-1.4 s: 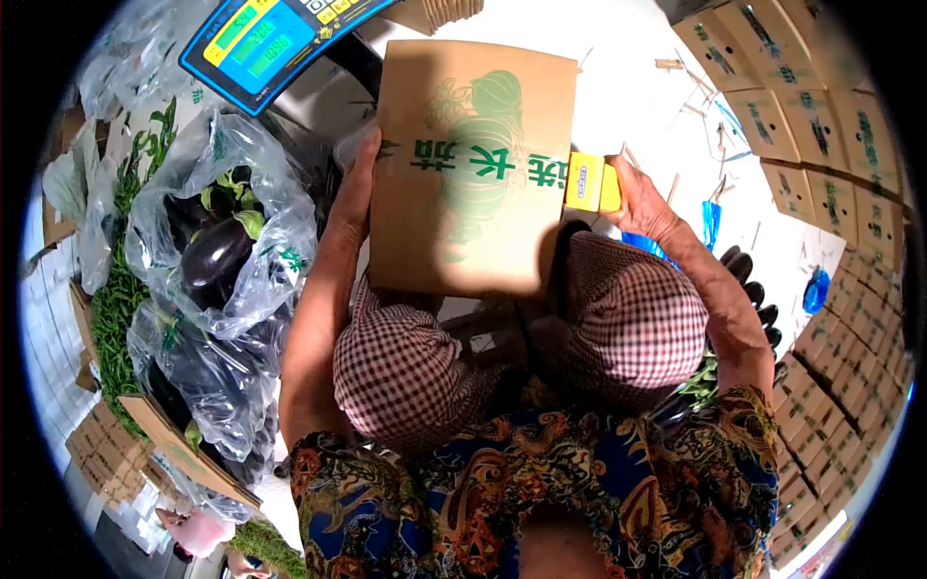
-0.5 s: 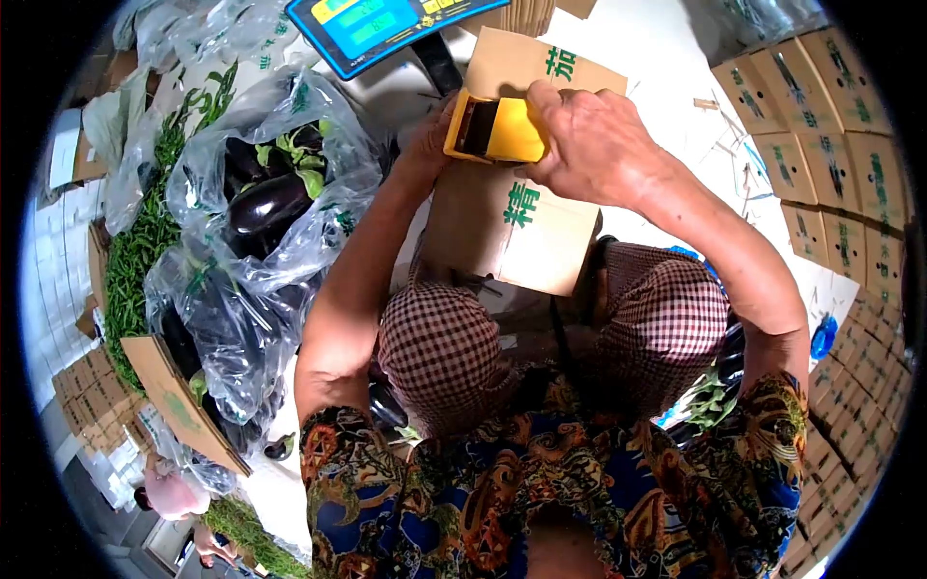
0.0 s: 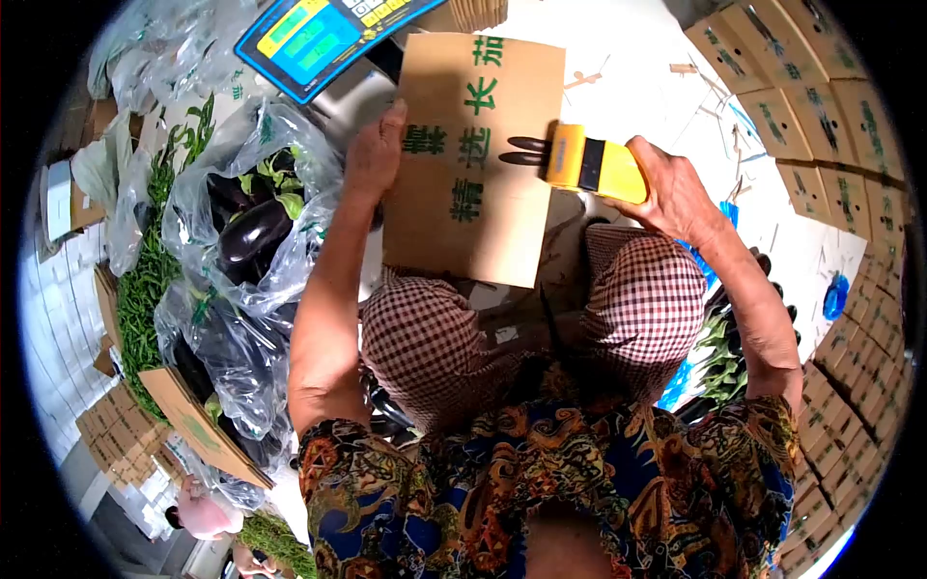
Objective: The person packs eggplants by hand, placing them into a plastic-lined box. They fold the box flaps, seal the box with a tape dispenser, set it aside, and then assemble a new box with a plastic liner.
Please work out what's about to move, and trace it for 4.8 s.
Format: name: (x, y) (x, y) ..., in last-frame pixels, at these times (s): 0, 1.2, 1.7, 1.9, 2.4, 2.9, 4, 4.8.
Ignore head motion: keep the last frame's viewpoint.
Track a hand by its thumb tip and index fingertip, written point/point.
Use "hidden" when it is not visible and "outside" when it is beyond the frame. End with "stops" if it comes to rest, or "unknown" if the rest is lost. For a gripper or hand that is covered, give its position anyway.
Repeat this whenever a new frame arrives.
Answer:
cardboard box with green print and eggplant pictures: (472, 159) (502, 160) (599, 201) (573, 197) (511, 214) (525, 134) (539, 172) (539, 172)
yellow tape dispenser: (594, 164) (640, 167) (658, 112) (653, 145) (542, 117) (709, 157) (534, 125) (505, 158)
left hand: (403, 106)/(406, 111) (452, 112)/(451, 92) (572, 205)/(597, 144) (465, 167)/(468, 173) (416, 229)/(422, 230) (393, 85)/(376, 71) (439, 111)/(482, 114) (327, 153)/(341, 161)
right hand: (612, 191)/(630, 162) (628, 165)/(636, 153) (664, 91)/(654, 102) (654, 125)/(645, 138) (536, 96)/(531, 98) (732, 158)/(699, 132) (537, 198)/(563, 115) (526, 218)/(557, 140)

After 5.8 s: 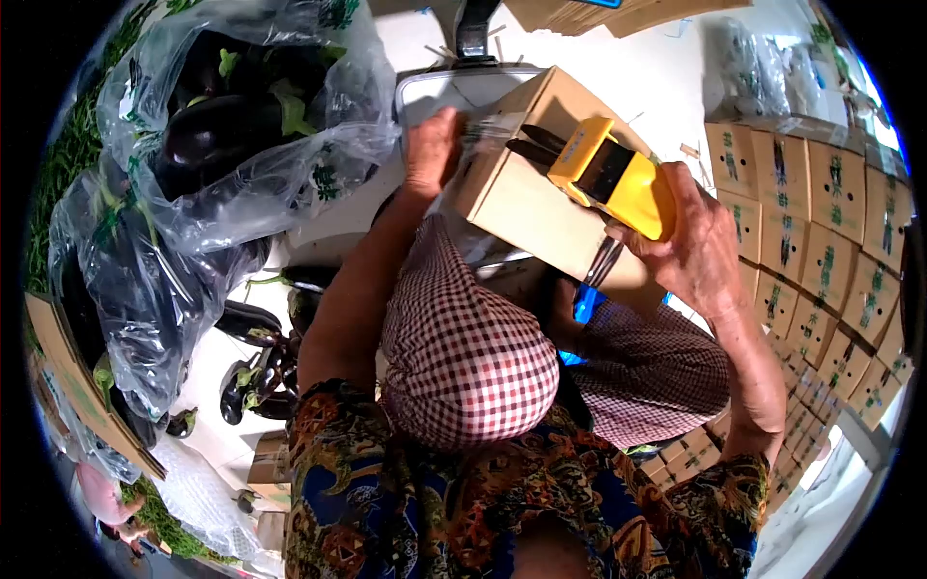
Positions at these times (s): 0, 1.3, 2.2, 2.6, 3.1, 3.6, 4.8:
cardboard box with green print and eggplant pictures: (547, 185) (553, 199) (574, 199) (557, 189) (542, 179) (541, 189) (528, 198)
yellow tape dispenser: (613, 179) (614, 186) (677, 266) (635, 256) (612, 263) (611, 232) (627, 239)
left hand: (460, 117)/(455, 121) (590, 82)/(568, 55) (566, 87)/(556, 56) (559, 69)/(542, 41) (551, 52)/(518, 34) (550, 70)/(513, 55) (466, 54)/(481, 55)
right hand: (625, 222)/(659, 170) (638, 223)/(660, 175) (692, 299)/(709, 274) (654, 272)/(661, 255) (626, 286)/(642, 269) (625, 241)/(625, 225) (674, 229)/(635, 210)

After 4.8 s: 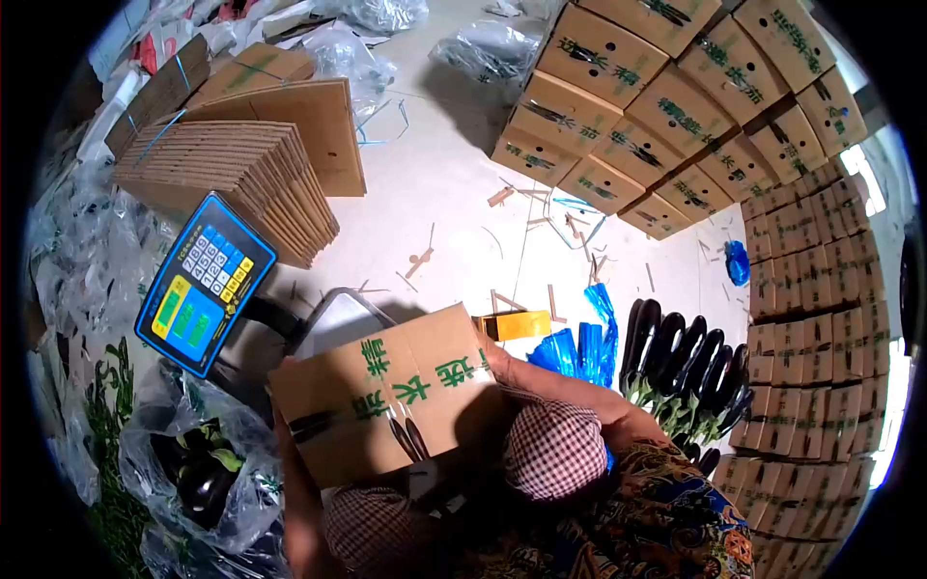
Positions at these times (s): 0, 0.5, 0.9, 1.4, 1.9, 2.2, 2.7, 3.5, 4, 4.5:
cardboard box with green print and eggplant pictures: (391, 394) (387, 398) (390, 366) (425, 218) (427, 181) (441, 149) stops
left hand: (253, 377)/(268, 356) (256, 390)/(268, 363) (276, 359)/(304, 347) (381, 253)/(380, 247) (429, 226)/(383, 216) (415, 193)/(383, 179) (341, 242)/(341, 233) outside outside outside
right hand: (487, 318)/(457, 331) (511, 349)/(488, 363) (472, 316)/(455, 334) (491, 209)/(488, 205) (451, 239)/(456, 198) (461, 199)/(468, 173) (324, 145)/(325, 144) (358, 228)/(357, 227) (338, 348)/(340, 338) (316, 432)/(305, 436)

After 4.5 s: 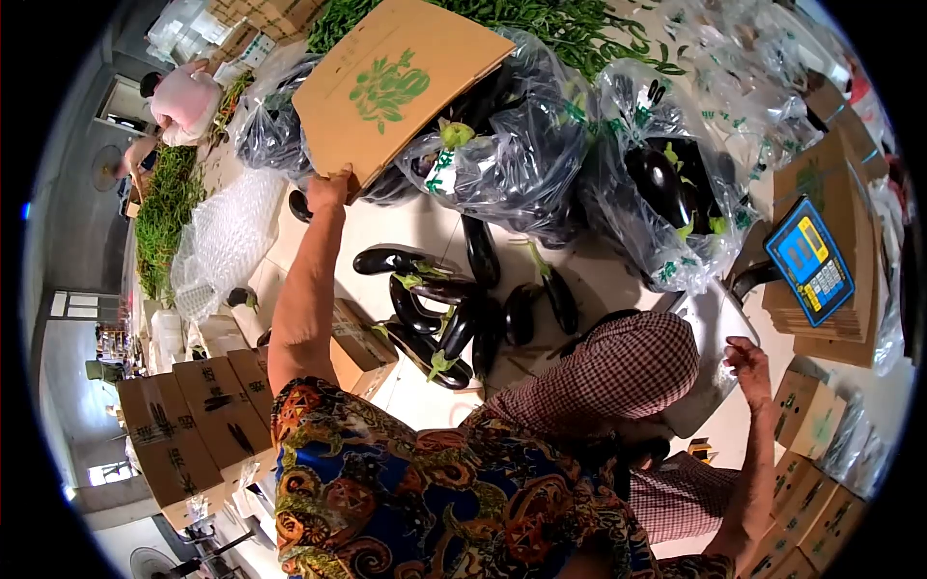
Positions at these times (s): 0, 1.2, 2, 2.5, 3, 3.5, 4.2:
folding cardboard box with green leaf print: (394, 87) (387, 114) (413, 115) hidden (794, 474) (802, 464) (805, 476)
left hand: (346, 168)/(332, 182) (389, 200)/(401, 204) (385, 201)/(390, 179) (739, 290)/(764, 268) (833, 324)/(848, 336) (837, 334)/(840, 288) (815, 314)/(823, 308)
right hand: (733, 357)/(728, 343) (690, 385)/(684, 372) (686, 388)/(686, 382) (779, 499)/(813, 507) (749, 506)/(749, 510) (773, 473)/(757, 451) (801, 458)/(787, 465)

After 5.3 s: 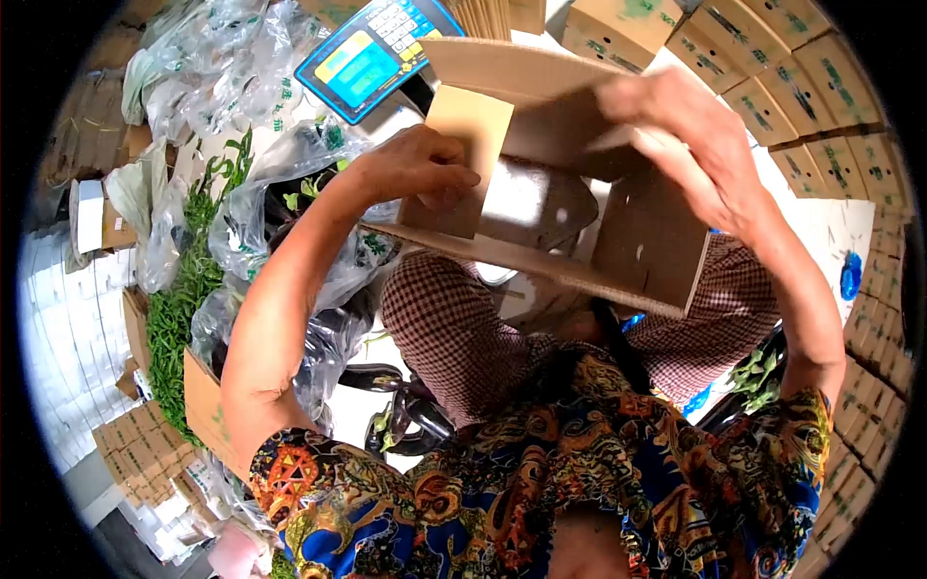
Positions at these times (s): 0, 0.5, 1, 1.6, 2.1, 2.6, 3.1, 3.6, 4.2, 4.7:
yellow tape dispenser: hidden hidden hidden hidden hidden (651, 183) (670, 175) (605, 75) (553, 113) (562, 112)
folding cardboard box with green leaf print: (550, 181) (541, 175) (540, 155) (528, 169) (532, 162) (549, 164) (548, 167) (525, 162) (519, 173) (519, 173)
left hand: (473, 179)/(452, 190) (459, 160)/(453, 176) (391, 126)/(383, 97) (392, 116)/(406, 111) (429, 87)/(439, 86) (433, 78)/(440, 80) (435, 80)/(441, 85) (422, 88)/(434, 87) (454, 103)/(488, 114) (472, 128)/(506, 116)
right hand: (636, 138)/(628, 110) (519, 192)/(480, 153) (514, 142)/(495, 123) (541, 210)/(543, 118) (588, 134)/(609, 84) (652, 185)/(659, 148) (670, 180)/(676, 169) (605, 135)/(612, 66) (557, 177)/(569, 99) (561, 174)/(579, 98)

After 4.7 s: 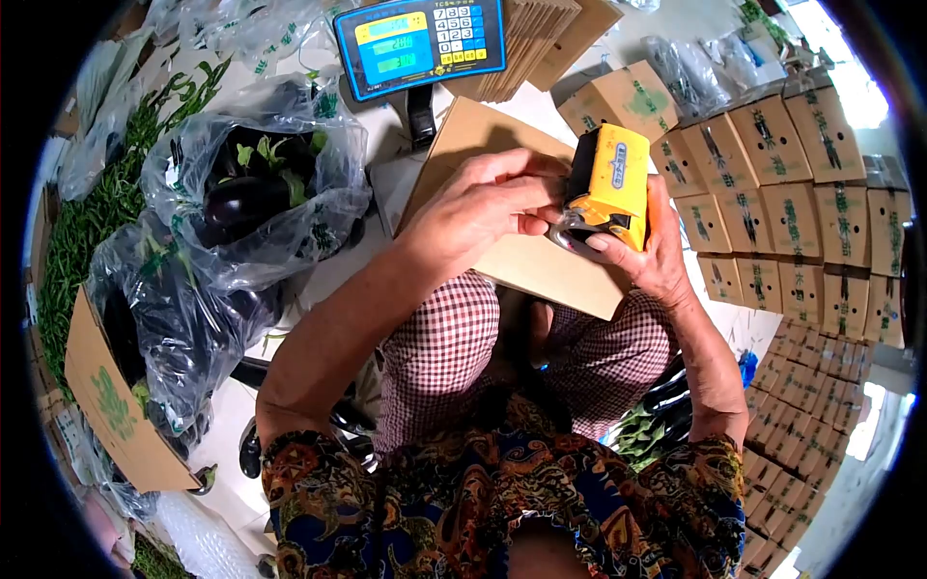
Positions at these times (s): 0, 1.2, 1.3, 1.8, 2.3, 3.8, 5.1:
yellow tape dispenser: (605, 191) (605, 199) (604, 199) (584, 193) (559, 190) (602, 179) (663, 204)
folding cardboard box with green leaf print: (514, 224) (514, 224) (514, 224) (514, 224) (514, 224) (514, 224) (536, 217)
left hand: (553, 176)/(573, 177) (540, 173)/(535, 174) (533, 173)/(525, 171) (539, 170)/(525, 182) (329, 119)/(331, 131) (452, 104)/(449, 114) (497, 125)/(488, 132)
right hand: (589, 243)/(621, 185) (582, 247)/(619, 186) (582, 248)/(619, 187) (567, 245)/(608, 172) (560, 249)/(599, 170) (597, 211)/(625, 178) (661, 232)/(685, 200)

